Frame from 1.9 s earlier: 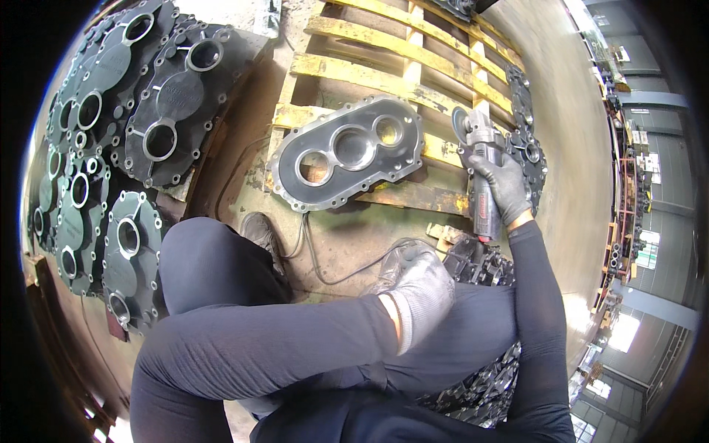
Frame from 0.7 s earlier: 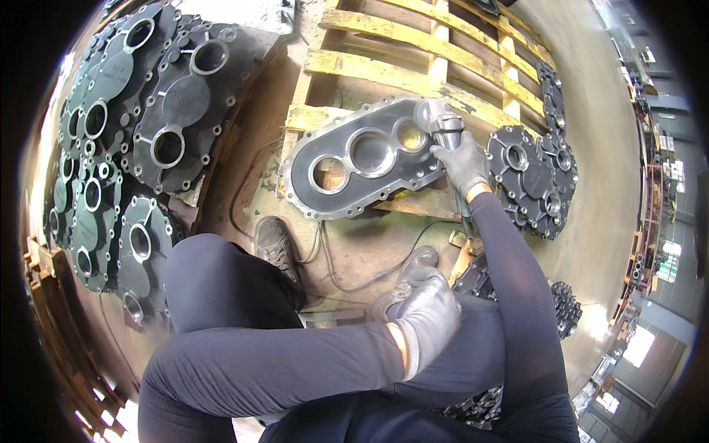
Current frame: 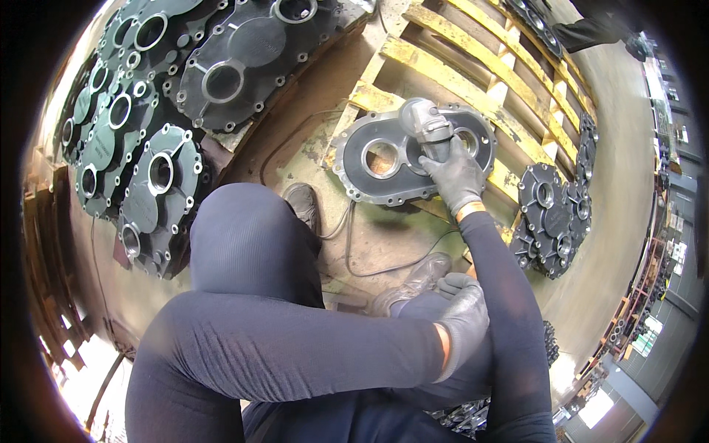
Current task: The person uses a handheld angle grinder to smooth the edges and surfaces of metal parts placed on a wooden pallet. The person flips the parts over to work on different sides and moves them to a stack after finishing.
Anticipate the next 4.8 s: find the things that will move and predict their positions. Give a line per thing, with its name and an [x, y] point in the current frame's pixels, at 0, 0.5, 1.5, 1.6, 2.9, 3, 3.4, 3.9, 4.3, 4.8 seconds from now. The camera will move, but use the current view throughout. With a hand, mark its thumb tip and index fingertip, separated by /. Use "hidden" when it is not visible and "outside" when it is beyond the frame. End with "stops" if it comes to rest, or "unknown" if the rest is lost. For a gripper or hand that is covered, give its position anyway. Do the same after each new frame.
angle grinder: [439, 150] [389, 176] [426, 241] [428, 242] [488, 225] [490, 220] [533, 219] [493, 242] [485, 232] [476, 245]
left hand: [440, 321]/[442, 305] [422, 333]/[427, 313] [434, 331]/[430, 322] [433, 333]/[432, 320] [436, 324]/[432, 317] [435, 325]/[431, 318] [436, 322]/[435, 310] stops
right hand: [423, 160]/[448, 141] [379, 196]/[400, 157] [411, 257]/[433, 230] [413, 256]/[435, 230] [474, 228]/[493, 223] [477, 223]/[496, 217] [529, 205]/[534, 205] [482, 241]/[496, 230] [473, 235]/[489, 222] [464, 251]/[473, 236]

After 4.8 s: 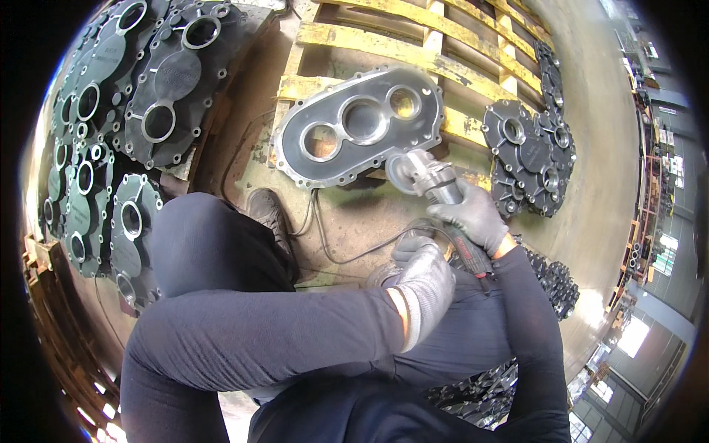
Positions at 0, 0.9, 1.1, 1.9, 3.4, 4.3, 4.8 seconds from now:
angle grinder: [445, 202] [413, 195] [384, 206] [492, 190] [456, 170] [453, 163] [458, 148]
left hand: [416, 291]/[413, 281] [418, 294]/[412, 279] [419, 304]/[416, 290] [400, 300]/[401, 284] [415, 290]/[408, 283] [407, 291]/[404, 283] [412, 287]/[407, 283]
right hand: [433, 211]/[442, 193] [400, 211]/[417, 188] [374, 224]/[390, 197] [480, 179]/[491, 175] [468, 147]/[454, 149] [459, 139]/[452, 146] [457, 122]/[452, 129]

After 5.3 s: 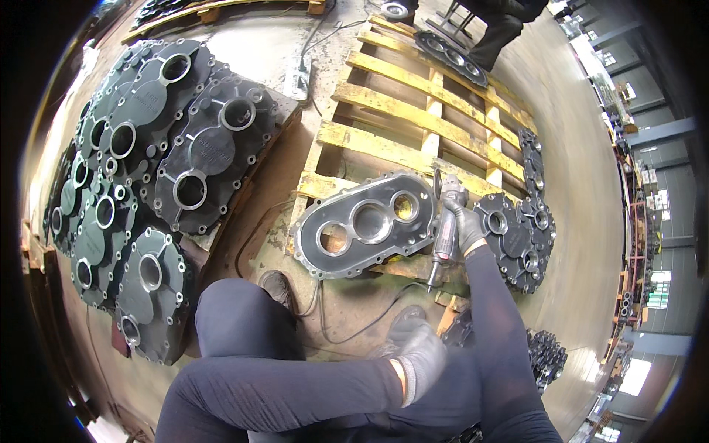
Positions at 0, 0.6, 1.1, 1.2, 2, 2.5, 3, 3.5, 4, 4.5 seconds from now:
angle grinder: [449, 219] [441, 201] [441, 196] [436, 194] [400, 198] [374, 207] [351, 219] [329, 252] [358, 291] [358, 300]
left hand: [408, 362]/[406, 357] [406, 369]/[408, 357] [405, 357]/[408, 344] [409, 364]/[411, 348] [391, 370]/[394, 351] unknown
right hand: [441, 199]/[439, 205] [427, 185]/[434, 189] [424, 187]/[433, 185] [418, 187]/[426, 183] [376, 194]/[390, 188] [345, 209]/[361, 196] [320, 227]/[340, 204] [318, 269]/[328, 238] [352, 301]/[346, 278] [354, 314]/[349, 276]

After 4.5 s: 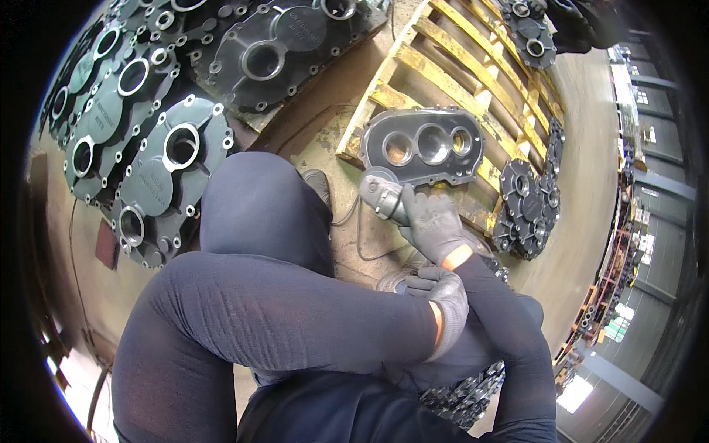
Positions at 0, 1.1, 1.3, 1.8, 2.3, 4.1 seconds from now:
angle grinder: [414, 216] [461, 221] [465, 219] [478, 220] [497, 224] [452, 230]
left hand: [412, 315]/[409, 308] [430, 307]/[424, 298] [428, 304]/[421, 298] [428, 302]/[425, 296] [432, 300]/[430, 295] [457, 274]/[452, 269]
right hand: [406, 230]/[413, 191] [455, 220]/[451, 199] [461, 218]/[457, 197] [476, 219]/[475, 200] [484, 227]/[497, 210] [459, 217]/[448, 219]

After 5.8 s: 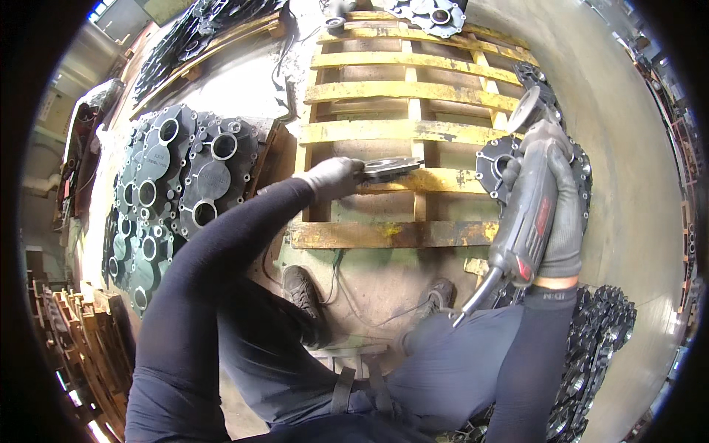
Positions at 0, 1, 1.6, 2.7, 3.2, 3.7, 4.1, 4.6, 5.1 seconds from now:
angle grinder: [532, 194] [519, 190] [479, 200] [465, 196] [508, 208] [517, 195] [535, 215] [562, 213] [561, 207]
dark metal gearbox cover: [368, 172] [232, 220] [149, 305] [186, 304] [184, 294] hidden hidden hidden hidden
dark metal gearbox cover: [507, 172] [507, 172] [507, 172] [507, 172] [507, 172] [507, 172] [507, 172] [507, 172] [535, 188]
left hand: [358, 184]/[362, 176] [235, 237]/[234, 219] [160, 319]/[160, 301] [213, 304]/[184, 284] [201, 283]/[181, 266] [223, 193]/[226, 163] [413, 210]/[416, 190] [475, 200]/[482, 182] [471, 207]/[484, 184]
right hand: [556, 148]/[536, 140] [517, 149]/[506, 135] [477, 144]/[473, 139] [463, 153]/[454, 163] [535, 155]/[510, 159] [586, 175]/[549, 145] [583, 179]/[542, 160] [577, 183]/[556, 176] [579, 182]/[557, 178]

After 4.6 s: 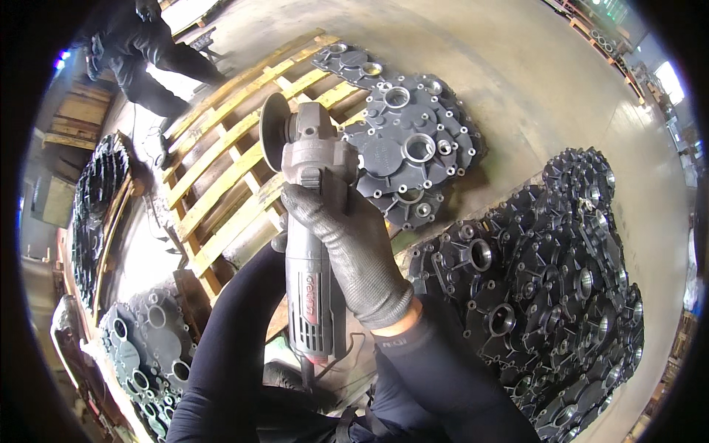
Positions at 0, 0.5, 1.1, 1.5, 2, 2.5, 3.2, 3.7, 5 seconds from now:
angle grinder: [314, 227] [321, 214] [328, 243] [314, 244] [310, 241] [318, 254] [302, 262] [274, 253] [316, 229]
dark metal gearbox cover: [385, 154] [391, 152] [298, 219] [275, 280] [271, 284] [258, 288] [274, 288] [260, 305] [229, 319]
left hand: [339, 215]/[335, 194] [347, 219]/[343, 191] [289, 280]/[285, 234] [285, 332]/[270, 308] [266, 325]/[266, 320] [258, 284]/[256, 277] [287, 266]/[289, 264] [255, 283]/[256, 271] [306, 405]/[295, 398]
right hand: [285, 195]/[289, 194] [307, 178]/[308, 183] [310, 166]/[306, 183] [283, 179]/[287, 179] [275, 199]/[287, 198] [278, 219]/[297, 214] [259, 244]/[271, 232] [245, 236]/[254, 221] [318, 249]/[316, 222]

